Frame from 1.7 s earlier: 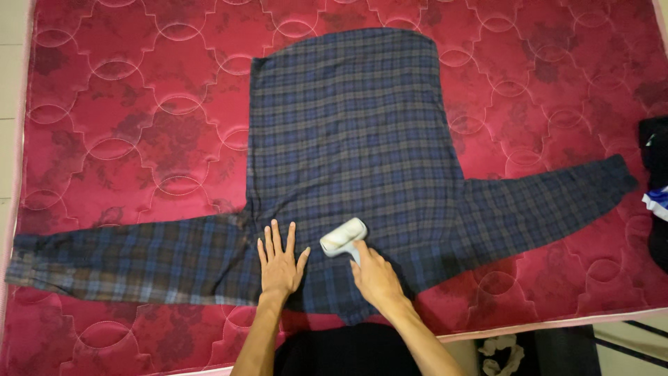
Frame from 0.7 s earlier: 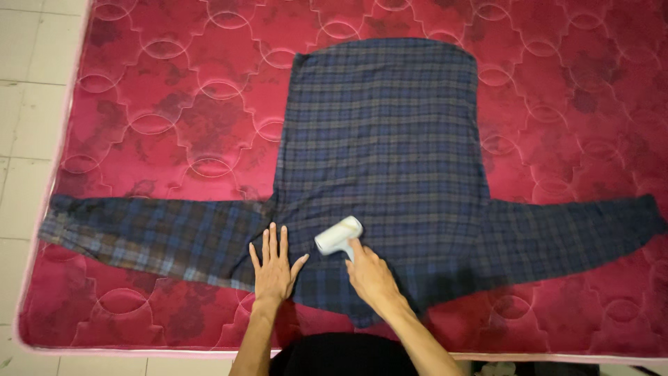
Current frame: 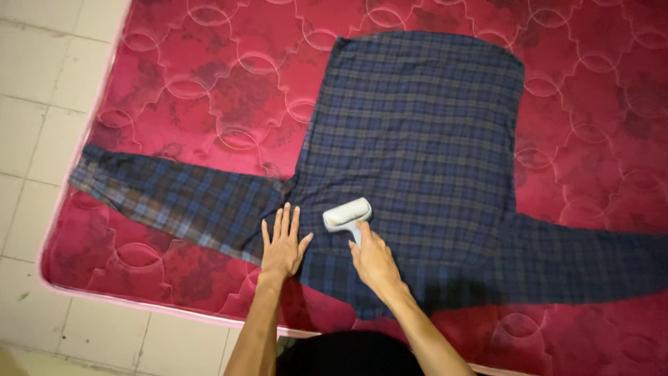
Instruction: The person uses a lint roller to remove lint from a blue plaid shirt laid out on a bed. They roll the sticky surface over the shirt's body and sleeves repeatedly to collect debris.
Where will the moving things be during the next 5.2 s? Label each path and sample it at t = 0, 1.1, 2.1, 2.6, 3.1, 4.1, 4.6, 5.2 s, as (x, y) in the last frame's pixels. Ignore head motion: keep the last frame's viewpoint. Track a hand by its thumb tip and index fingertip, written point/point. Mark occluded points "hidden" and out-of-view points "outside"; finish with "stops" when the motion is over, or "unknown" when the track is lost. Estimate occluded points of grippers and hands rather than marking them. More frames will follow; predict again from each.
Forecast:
white lint roller: (348, 216) (339, 239) (324, 232) (315, 206) (315, 210) (311, 208) (308, 185) (308, 173)
left hand: (310, 236)/(295, 208) (302, 250)/(290, 221) (285, 219)/(282, 197) (280, 200)/(279, 176) (281, 200)/(280, 175) (282, 193)/(277, 172) (289, 166)/(282, 165) (287, 165)/(281, 161)
right hand: (352, 243)/(359, 225) (343, 264)/(351, 244) (324, 253)/(334, 237) (315, 231)/(325, 214) (314, 232)/(326, 217) (312, 228)/(324, 212) (308, 207)/(318, 192) (309, 192)/(319, 179)

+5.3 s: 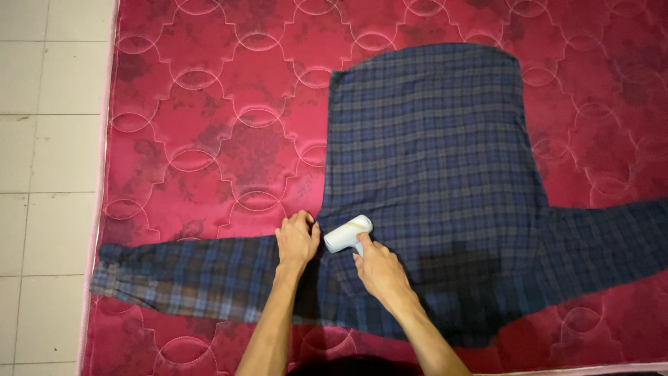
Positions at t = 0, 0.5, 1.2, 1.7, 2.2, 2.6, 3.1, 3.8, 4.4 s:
white lint roller: (349, 235) (347, 234) (347, 228) (342, 205) (348, 204) (345, 178) (339, 173) (358, 212) (382, 248)
left hand: (315, 224)/(309, 222) (323, 203)/(315, 206) (333, 182)/(320, 189) (322, 167)/(315, 163) (336, 147)/(325, 147) (329, 134)/(321, 132) (311, 201)/(310, 197) (331, 239)/(328, 217) (340, 245)/(326, 215)
right hand: (355, 254)/(359, 236) (354, 257)/(359, 237) (353, 252)/(359, 233) (348, 231)/(354, 212) (353, 229)/(359, 211) (349, 201)/(356, 187) (342, 198)/(349, 181) (363, 237)/(369, 220) (385, 270)/(393, 251)

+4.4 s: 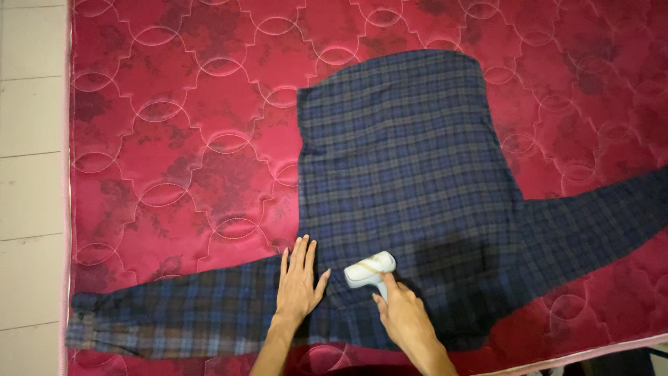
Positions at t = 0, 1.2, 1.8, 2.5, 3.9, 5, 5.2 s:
white lint roller: (371, 270) (365, 228) (354, 199) (362, 221) (380, 228) (366, 167) (377, 202)
left hand: (328, 271)/(311, 241) (355, 270)/(332, 235) (356, 272)/(334, 238) (356, 273)/(334, 239) (380, 274)/(352, 240) (380, 272)/(360, 239) (380, 272)/(360, 238)
right hand: (376, 294)/(381, 272) (369, 246)/(376, 231) (355, 217)/(364, 204) (370, 246)/(375, 223) (385, 249)/(391, 230) (370, 187)/(377, 169) (381, 223)/(386, 205)

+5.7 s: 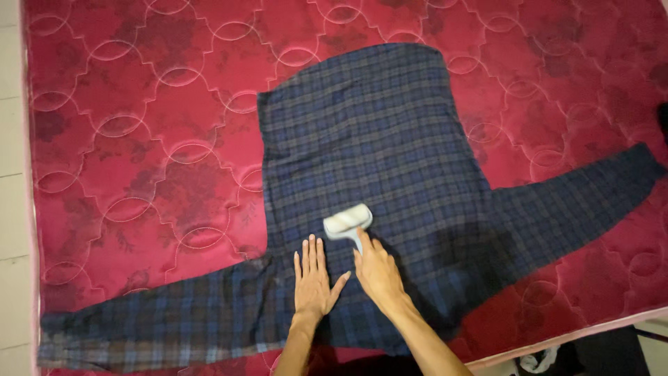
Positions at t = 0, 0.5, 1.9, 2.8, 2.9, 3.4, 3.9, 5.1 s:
white lint roller: (349, 222) (359, 245) (362, 216) (352, 185) (349, 174) (346, 162) (367, 212) (402, 235)
left hand: (349, 272)/(317, 240) (348, 273)/(321, 240) (349, 275)/(331, 241) (366, 272)/(348, 232) (366, 272)/(348, 232) (367, 272)/(348, 232) (366, 271)/(347, 230) (397, 294)/(369, 246)
right hand: (357, 254)/(361, 231) (367, 272)/(372, 249) (365, 235)/(372, 219) (356, 199)/(364, 188) (352, 191)/(361, 176) (351, 181)/(358, 162) (372, 230)/(376, 212) (411, 259)/(415, 238)

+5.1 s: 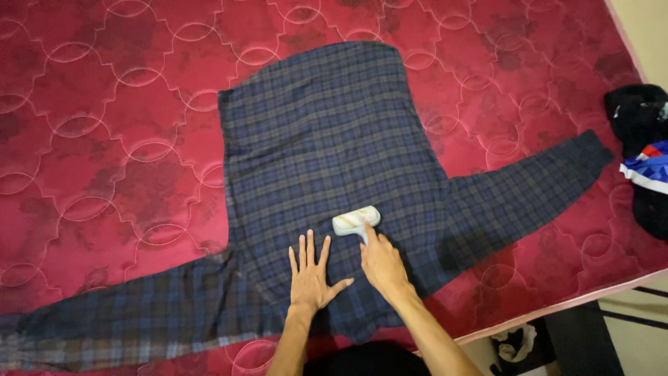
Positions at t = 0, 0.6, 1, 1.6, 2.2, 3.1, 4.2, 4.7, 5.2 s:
white lint roller: (356, 222) (355, 215) (347, 189) (338, 179) (326, 154) (313, 100) (302, 60) (294, 35) (289, 24)
left hand: (353, 281)/(325, 236) (353, 279)/(324, 232) (325, 233)/(312, 211) (299, 176)/(286, 158) (293, 156)/(300, 131) (250, 82)/(231, 60) (270, 61)/(253, 36) (258, 62)/(233, 40) (249, 83)/(224, 61)
right hand: (364, 246)/(369, 226) (361, 229)/(366, 215) (351, 210)/(357, 194) (342, 194)/(348, 180) (331, 167)/(338, 153) (318, 114)/(326, 99) (307, 79)/(314, 63) (299, 54)/(305, 37) (295, 43)/(301, 27)

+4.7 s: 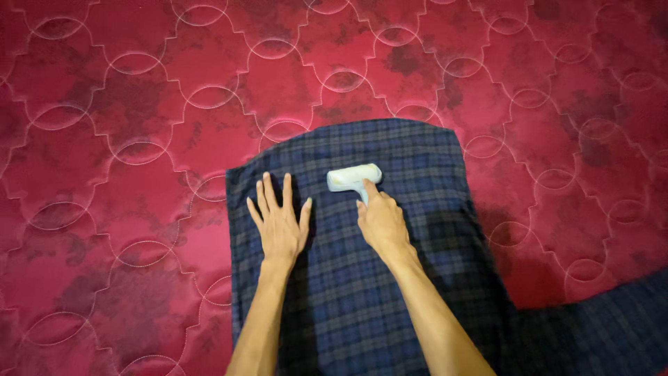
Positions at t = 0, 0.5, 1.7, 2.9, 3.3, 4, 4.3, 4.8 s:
white lint roller: (355, 179) (350, 162) (336, 125) (375, 331) (357, 289) (360, 299) (350, 274) (341, 245)
left hand: (309, 202)/(285, 176) (296, 220)/(271, 195) (295, 227)/(271, 201) (326, 345)/(316, 316) (329, 350)/(318, 320) (327, 347)/(315, 319) (322, 313)/(308, 287) (314, 283)/(295, 253)
right hand: (359, 203)/(367, 180) (355, 185)/(362, 164) (340, 148)/(348, 123) (388, 367)/(385, 334) (365, 323)/(367, 297) (365, 325)/(368, 300) (354, 299)/(357, 275) (344, 270)/(349, 244)

